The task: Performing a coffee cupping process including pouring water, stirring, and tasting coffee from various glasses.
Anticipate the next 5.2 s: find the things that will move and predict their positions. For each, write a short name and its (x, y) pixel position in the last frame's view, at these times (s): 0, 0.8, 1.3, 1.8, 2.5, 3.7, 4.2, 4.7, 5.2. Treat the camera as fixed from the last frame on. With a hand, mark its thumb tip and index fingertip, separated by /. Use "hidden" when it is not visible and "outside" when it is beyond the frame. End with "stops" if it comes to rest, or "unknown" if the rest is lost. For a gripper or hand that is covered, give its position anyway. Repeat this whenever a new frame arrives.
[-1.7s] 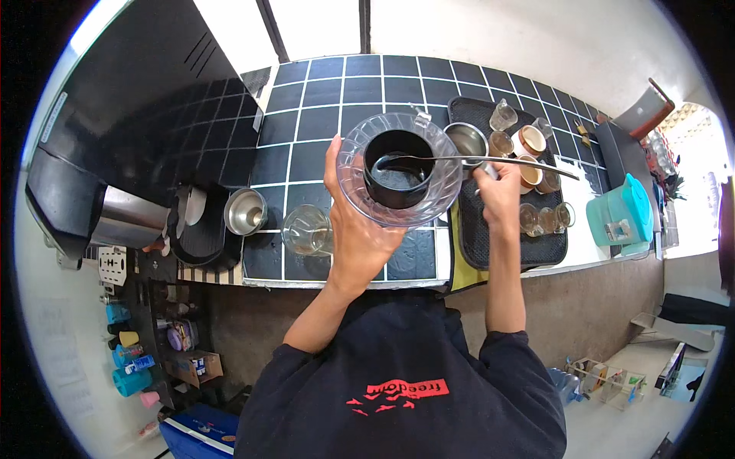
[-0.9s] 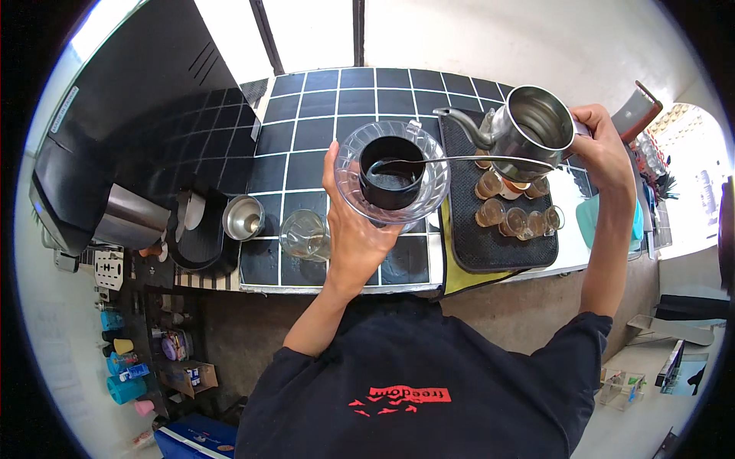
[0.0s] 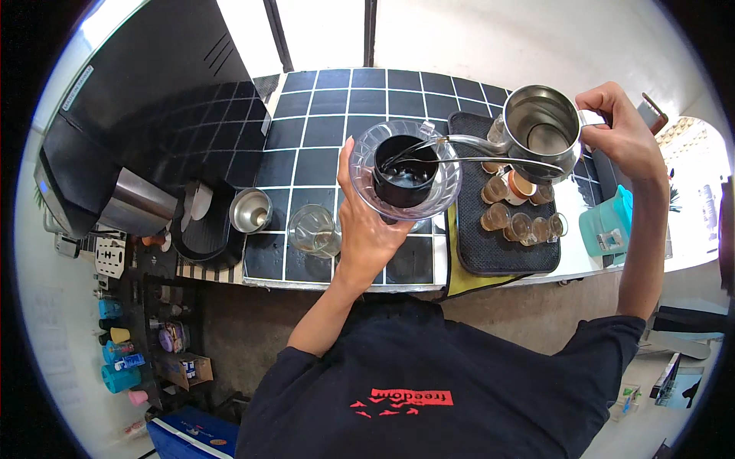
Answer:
steel gooseneck kettle: (541, 133) (571, 116) (614, 89) (617, 87) (536, 123) (529, 124) (530, 125) (534, 126) (535, 131)
left hand: (427, 210)/(381, 149) (427, 209)/(379, 149) (426, 206)/(373, 145) (428, 208)/(382, 148) (425, 208)/(362, 142) (424, 207)/(349, 139) stops
right hand: (581, 130)/(582, 104) (611, 110)/(603, 77) (640, 79)/(637, 79) (658, 81)/(646, 78) (576, 109)/(571, 80) (565, 112)/(562, 85) (569, 115)/(567, 91) (571, 116)/(567, 89) (574, 125)/(569, 98)

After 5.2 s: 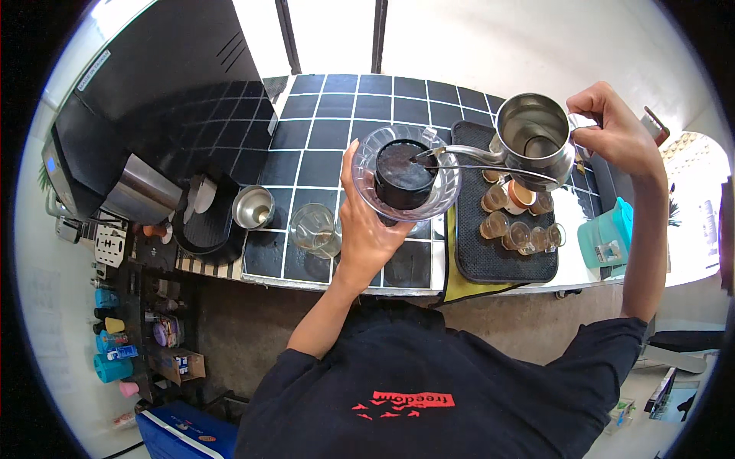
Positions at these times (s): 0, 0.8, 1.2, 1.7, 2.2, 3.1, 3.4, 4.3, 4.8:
steel gooseneck kettle: (535, 140) (506, 173) (450, 165) (438, 171) hidden hidden hidden hidden hidden
long metal spoon: (484, 170) (484, 169) (471, 175) (475, 177) (486, 174) (477, 153) (481, 148) (485, 139) (495, 139)
right hand: (574, 135)/(570, 108) (530, 188)/(526, 188) (460, 188)/(467, 201) (437, 196)/(440, 204) (459, 202)/(478, 152) (457, 143)/(457, 146) (468, 134)/(463, 142) (507, 111)/(483, 128) (511, 128)/(486, 131)

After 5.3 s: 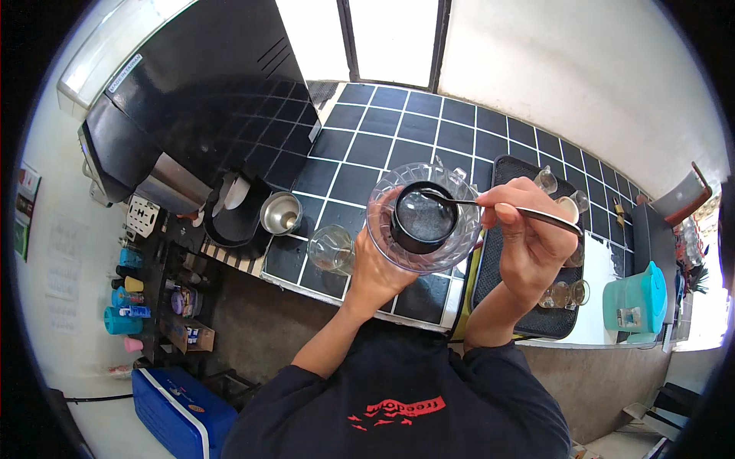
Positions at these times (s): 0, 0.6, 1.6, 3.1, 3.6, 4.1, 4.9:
long metal spoon: (501, 207) (504, 191) (497, 186) (501, 191) stops
left hand: (442, 264)/(394, 187) (438, 254)/(397, 187) (442, 263)/(397, 190) (428, 263)/(373, 171) (362, 264)/(331, 186) (300, 260)/(309, 262) (307, 270)/(299, 243)
right hand: (484, 203)/(483, 195) (493, 183)/(485, 186) (501, 177)/(487, 183) (477, 212)/(498, 189) (496, 245)/(516, 219) (431, 300)/(441, 288) (339, 250)/(373, 229)

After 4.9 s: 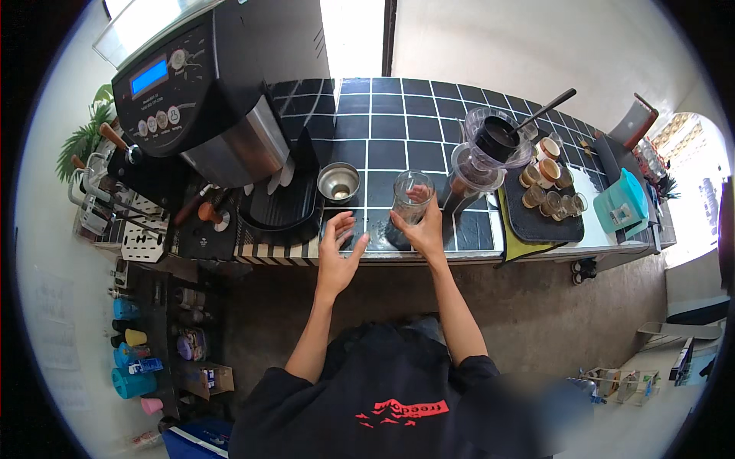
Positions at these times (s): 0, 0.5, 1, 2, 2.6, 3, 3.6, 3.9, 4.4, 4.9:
left hand: (367, 237)/(351, 214) (414, 236)/(384, 187) (418, 214)/(396, 177) (421, 241)/(373, 214) (503, 236)/(492, 219) (499, 207)/(496, 191) (509, 217)/(505, 206) (490, 217)/(475, 202) (481, 179)/(428, 140) (487, 158)/(431, 117)
right hand: (389, 214)/(414, 189) (386, 209)/(415, 189) (404, 233)/(434, 202) (558, 254)/(563, 245) (565, 230)/(570, 230) (563, 239)/(567, 238) (586, 184)/(582, 187) (588, 171)/(581, 176) (554, 180)/(549, 183) (524, 186)/(521, 187)

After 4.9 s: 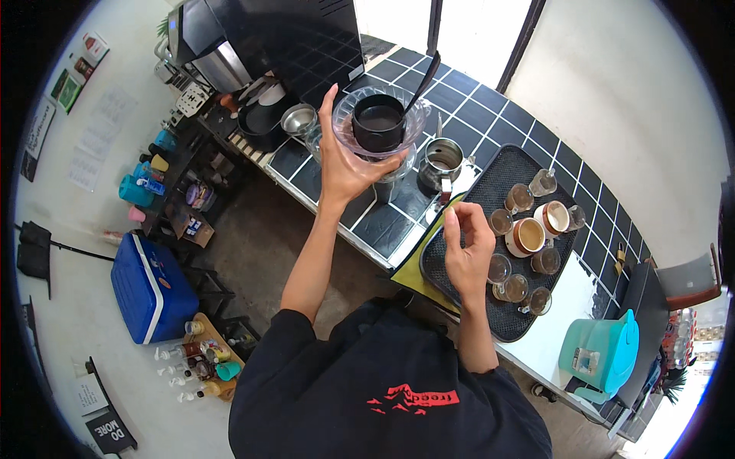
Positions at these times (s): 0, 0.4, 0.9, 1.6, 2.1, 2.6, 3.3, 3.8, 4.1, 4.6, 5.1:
clear plastic coffee dripper: (379, 129) (385, 121) (377, 104) (377, 102) (378, 112) (374, 114) (370, 110) stops
black cup: (379, 123) (382, 110) (375, 85) (376, 85) (375, 95) (372, 96) stops
long metal spoon: (420, 86) (427, 64) (417, 32) (419, 31) (417, 36) (412, 36) (408, 33) (410, 32) stops
left hand: (407, 153)/(340, 83) (406, 143)/(348, 71) (406, 126)/(346, 49) (404, 126)/(346, 51) (405, 137)/(345, 59) (401, 138)/(345, 61) (397, 135)/(342, 60) stops
right hand: (447, 214)/(448, 214) (444, 202)/(446, 202) (446, 202)/(447, 202) (418, 199)/(424, 190) (390, 197)/(410, 170) (384, 193)/(411, 165) (373, 193)/(409, 158) (372, 193)/(406, 158) (371, 192)/(405, 157) stops

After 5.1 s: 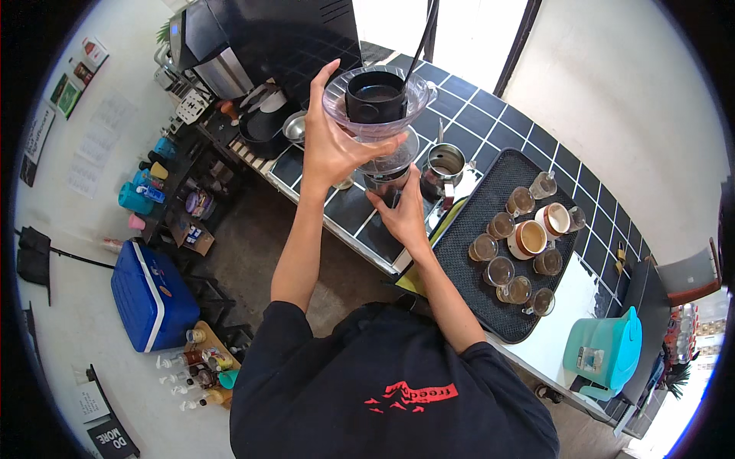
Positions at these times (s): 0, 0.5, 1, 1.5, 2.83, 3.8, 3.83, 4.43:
clear plastic coffee dripper: (378, 114) (379, 115) (379, 117) (380, 118) (375, 129) (376, 125) (376, 125) (384, 125)
long metal spoon: (423, 40) (424, 41) (426, 42) (427, 43) (423, 51) (425, 46) (426, 47) (432, 52)

